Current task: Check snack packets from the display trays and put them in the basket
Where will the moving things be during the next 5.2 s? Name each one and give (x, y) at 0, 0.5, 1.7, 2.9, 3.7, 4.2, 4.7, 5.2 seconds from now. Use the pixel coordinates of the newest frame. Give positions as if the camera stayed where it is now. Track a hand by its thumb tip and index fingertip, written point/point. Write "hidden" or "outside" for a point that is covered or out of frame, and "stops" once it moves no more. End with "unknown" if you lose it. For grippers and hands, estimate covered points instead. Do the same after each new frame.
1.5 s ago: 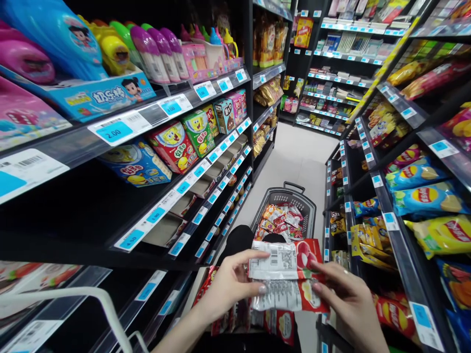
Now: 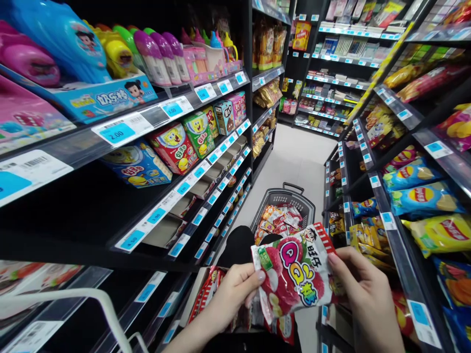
red and white QQ gummy packet: (293, 272) (301, 311) (276, 272) (274, 272) (309, 269) (296, 252) hidden hidden
red and white QQ gummy packet: (280, 327) (280, 327) (280, 327) (280, 327) (280, 327) (281, 311) (278, 293) (290, 301)
left hand: (268, 268)/(255, 296) (255, 265)/(268, 286) (260, 281)/(254, 235) (262, 260)/(258, 256) (272, 276)/(273, 279) (278, 305)/(277, 302) unknown

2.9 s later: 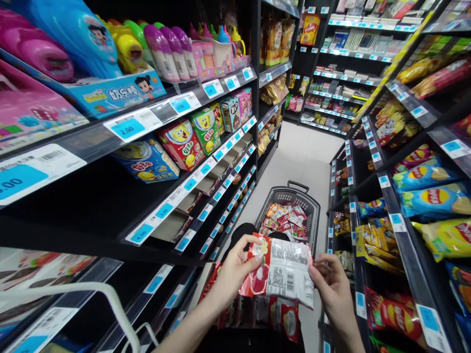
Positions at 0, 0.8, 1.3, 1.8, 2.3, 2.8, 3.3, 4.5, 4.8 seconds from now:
red and white QQ gummy packet: (280, 270) (315, 269) (300, 250) hidden hidden hidden hidden hidden hidden
red and white QQ gummy packet: (281, 318) (281, 318) (286, 309) (286, 292) (300, 300) (293, 283) (291, 292) (292, 300) (294, 294)
left hand: (268, 258)/(264, 254) (278, 274)/(278, 277) (282, 303)/(281, 300) unknown
right hand: (310, 268)/(311, 269) (339, 271)/(335, 275) (310, 251)/(309, 250) (314, 293)/(295, 270) (312, 299)/(316, 292) (320, 320)/(322, 288) (323, 304)/(313, 309) (326, 293)/(312, 289) (294, 289)/(286, 302)

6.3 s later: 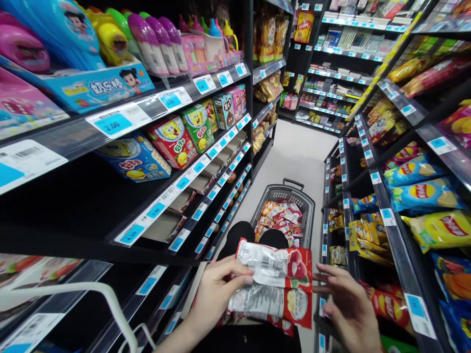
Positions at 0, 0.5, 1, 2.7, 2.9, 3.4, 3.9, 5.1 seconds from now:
red and white QQ gummy packet: (272, 283) (276, 288) (284, 293) (270, 308) (284, 308) (279, 264) (282, 288) (275, 302)
left hand: (252, 273)/(252, 277) (257, 281)/(256, 283) (266, 276)/(259, 289) (274, 275)/(297, 298) (280, 337)/(293, 275) (267, 258)/(259, 256) (266, 308)/(273, 267) (265, 281)/(262, 281)
right hand: (324, 297)/(321, 282) (306, 291)/(304, 282) (314, 291)/(312, 291) (301, 286)/(297, 294) (294, 273)/(292, 261) (299, 280)/(311, 257) (310, 276)/(314, 264) (306, 333)/(298, 296)

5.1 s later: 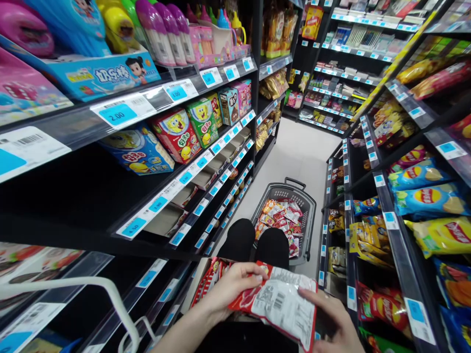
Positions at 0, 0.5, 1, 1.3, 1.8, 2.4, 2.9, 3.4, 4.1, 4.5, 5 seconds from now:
red and white QQ gummy packet: (278, 302) (319, 263) (295, 248) (295, 248) hidden hidden hidden hidden hidden hidden hidden
red and white QQ gummy packet: (275, 303) (275, 303) (273, 294) (276, 297) (262, 313) (251, 310) (263, 289) (262, 287) (264, 290) (266, 287) (280, 278)
left hand: (267, 280)/(264, 279) (275, 312)/(276, 294) (279, 307)/(286, 290) (268, 304)/(275, 296) (246, 309)/(243, 300) (246, 298)/(256, 254) (258, 293)/(257, 270) (258, 283)/(260, 289) (250, 284)/(262, 267) (255, 268)/(253, 282) (263, 273)/(264, 249)
right hand: (308, 334)/(300, 296) (335, 266)/(332, 269) (295, 249)/(293, 249) (306, 265)/(304, 269) (298, 309)/(282, 281) (288, 322)/(281, 321) (305, 317)/(307, 291) (305, 298)/(304, 302) (306, 298)/(306, 287) (309, 286)/(314, 304) (299, 296)/(296, 305)

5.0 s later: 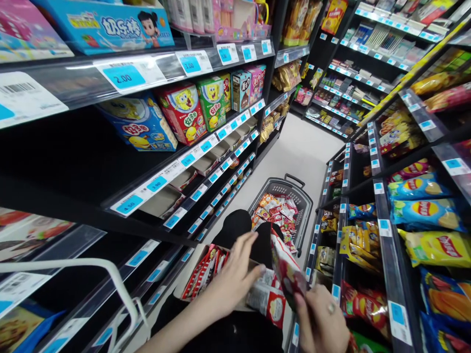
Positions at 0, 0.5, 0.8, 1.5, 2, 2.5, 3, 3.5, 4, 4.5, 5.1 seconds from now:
red and white QQ gummy packet: (288, 273) (268, 270) (272, 274) (274, 287) (279, 289) (296, 288) (286, 276) (289, 330) (265, 245) (272, 274) (276, 275)
left hand: (263, 266)/(263, 242) (260, 293)/(266, 247) (251, 278)/(243, 237) (259, 287)/(259, 286) (263, 272)/(264, 280) (254, 286)/(271, 262) (261, 264)/(253, 285) (254, 298)/(256, 309) (278, 269)/(267, 245) (249, 281)/(260, 259) (265, 267)/(262, 269)
right hand: (297, 291)/(293, 300) (304, 277)/(313, 247) (301, 288)/(308, 258) (297, 296)/(297, 284) (306, 288)/(305, 299) (331, 297)/(316, 281) (309, 277)/(306, 279) (316, 314)/(304, 304) (302, 284)/(311, 248) (290, 300)/(299, 272) (306, 276)/(304, 281)

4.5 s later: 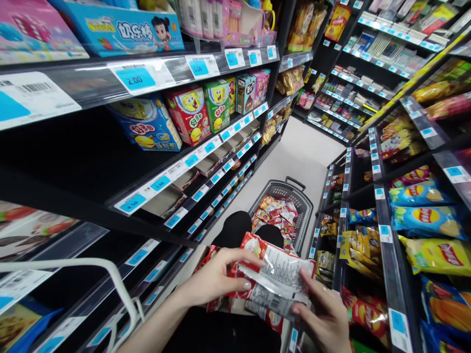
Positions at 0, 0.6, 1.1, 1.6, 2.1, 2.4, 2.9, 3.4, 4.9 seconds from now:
red and white QQ gummy packet: (274, 277) (278, 278) (296, 289) (295, 242) hidden hidden hidden hidden hidden
red and white QQ gummy packet: (266, 313) (266, 313) (266, 313) (265, 291) (263, 286) (278, 286) (274, 303) (274, 291) (289, 302)
left hand: (251, 284)/(262, 262) (266, 269)/(263, 271) (268, 271)/(276, 273) (277, 331)/(286, 304) (257, 294)/(269, 294) (260, 313)/(261, 300) (262, 308)/(271, 263) (260, 298)/(272, 270) (263, 280)/(255, 292)
right hand: (292, 304)/(301, 276) (307, 281)/(305, 285) (317, 298)/(319, 297) (302, 251)/(300, 251) (294, 263)/(291, 264) (284, 301)/(272, 279) (299, 301)/(298, 295) (300, 320)/(308, 294) (321, 305)/(308, 305)

